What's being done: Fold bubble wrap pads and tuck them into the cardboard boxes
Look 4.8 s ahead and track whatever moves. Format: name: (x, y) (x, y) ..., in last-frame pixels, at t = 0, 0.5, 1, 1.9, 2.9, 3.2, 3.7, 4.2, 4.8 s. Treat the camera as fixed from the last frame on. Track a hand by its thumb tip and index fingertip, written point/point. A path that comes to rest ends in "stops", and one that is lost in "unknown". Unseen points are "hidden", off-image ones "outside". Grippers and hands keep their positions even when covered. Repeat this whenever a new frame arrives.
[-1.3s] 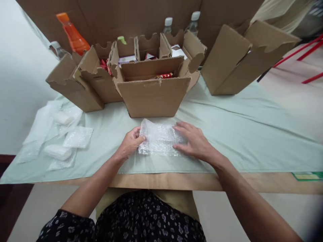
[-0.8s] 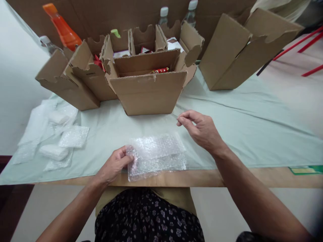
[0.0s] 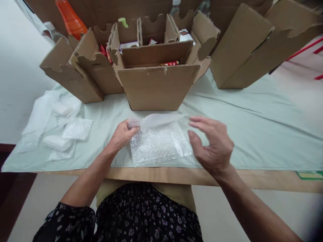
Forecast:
bubble wrap sheet: (159, 140) (152, 135) (152, 140) (153, 141) (150, 134) (155, 142) (156, 142) (155, 141) (157, 147)
left hand: (139, 128)/(138, 127) (135, 124)/(135, 120) (141, 131)/(144, 120) (145, 132)/(145, 120) (131, 150)/(137, 140) (133, 163)/(136, 141) (131, 140)/(132, 132) (132, 140)/(132, 130) (132, 140)/(133, 138)
right hand: (185, 131)/(179, 124) (165, 133)/(165, 134) (161, 134)/(157, 126) (159, 125)/(159, 115) (172, 150)/(164, 149) (176, 146)/(173, 149) (175, 143)/(175, 133) (174, 136)/(176, 127) (174, 148)/(173, 136)

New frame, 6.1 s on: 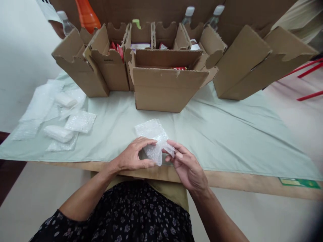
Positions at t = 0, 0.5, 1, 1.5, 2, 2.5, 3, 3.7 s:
left hand: (156, 162)/(158, 145) (154, 153)/(155, 153) (153, 142)/(153, 146) (153, 143)/(153, 145) (154, 147)/(153, 143) (149, 145)/(149, 144) (146, 144)/(148, 142) (151, 151)/(151, 142)
right hand: (175, 151)/(166, 143) (186, 132)/(175, 128) (166, 124)/(157, 134) (164, 136)/(159, 131) (160, 144)/(166, 146) (159, 143)/(164, 145) (159, 140)/(165, 143) (160, 149)/(155, 148)

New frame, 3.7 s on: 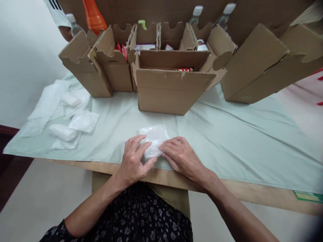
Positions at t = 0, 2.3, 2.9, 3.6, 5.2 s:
bubble wrap sheet: (153, 141) (189, 39) (186, 84) hidden hidden
cardboard box with red snack packet: hidden (168, 71) (168, 71) (181, 77) (295, 136)
left hand: (152, 154)/(152, 145) (148, 91)/(155, 93) (147, 94)/(157, 92) (159, 89)/(151, 82) (185, 118)/(183, 104)
right hand: (161, 152)/(156, 151) (191, 39)/(197, 31) (183, 75)/(182, 74) (198, 90)/(195, 87) (235, 161)/(300, 138)

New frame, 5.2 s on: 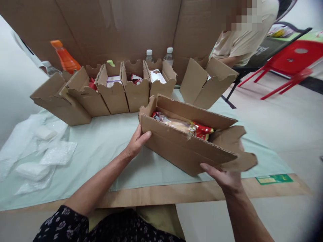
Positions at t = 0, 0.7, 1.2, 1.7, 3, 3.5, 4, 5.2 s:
cardboard box with red snack packet: (187, 140) (204, 107) (193, 100) (184, 93) (180, 81) stops
bubble wrap strip: (59, 153) (59, 153) (59, 153) (59, 153) (59, 153) (59, 153) (45, 158) (129, 151)
left hand: (149, 133)/(150, 120) (162, 147)/(163, 136) (162, 148)/(164, 141) (163, 149)/(165, 143) (161, 151)/(162, 145) (74, 168)/(78, 157) (41, 150)/(47, 148) (100, 152)/(97, 154)
right hand: (197, 162)/(230, 134) (203, 126)/(244, 111) (188, 120)/(225, 105) (176, 127)/(182, 112) unknown

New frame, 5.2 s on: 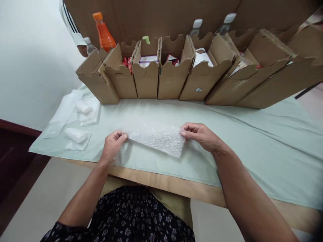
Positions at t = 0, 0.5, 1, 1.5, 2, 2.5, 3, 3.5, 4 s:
bubble wrap strip: (155, 138) (152, 135) (142, 136) (137, 135) stops
cardboard box with white carton: (206, 71) (206, 71) (206, 71) (204, 69) (206, 77) (223, 113) (230, 125) (241, 126) hidden
left hand: (127, 133)/(124, 134) (145, 138)/(149, 135) (137, 138)/(139, 138) (133, 135)/(135, 136) (132, 135)/(135, 135) (132, 136)/(134, 136) (132, 137)/(134, 136) (133, 137)/(134, 136) (165, 131)/(168, 119)
right hand: (178, 133)/(181, 135) (173, 133)/(172, 131) (189, 119)/(185, 119) (206, 73)/(206, 55) (206, 82)/(205, 81) (252, 142)/(244, 140) (241, 165)/(233, 162) (269, 181)/(259, 167) unknown

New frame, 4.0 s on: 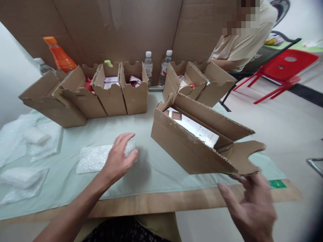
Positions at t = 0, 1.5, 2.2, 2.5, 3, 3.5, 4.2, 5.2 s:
bubble wrap strip: (103, 157) (103, 157) (103, 157) (106, 157) (96, 165) (22, 143) outside outside
long bubble wrap sheet: (20, 177) (20, 177) (20, 177) (20, 177) (20, 177) (22, 176) (25, 174) (122, 168)
left hand: (134, 147)/(135, 135) (112, 178)/(117, 170) (108, 179)/(113, 174) (108, 178)/(112, 173) (84, 179)/(85, 165) (20, 159)/(22, 162) (26, 176)/(32, 169) (114, 176)/(105, 142)

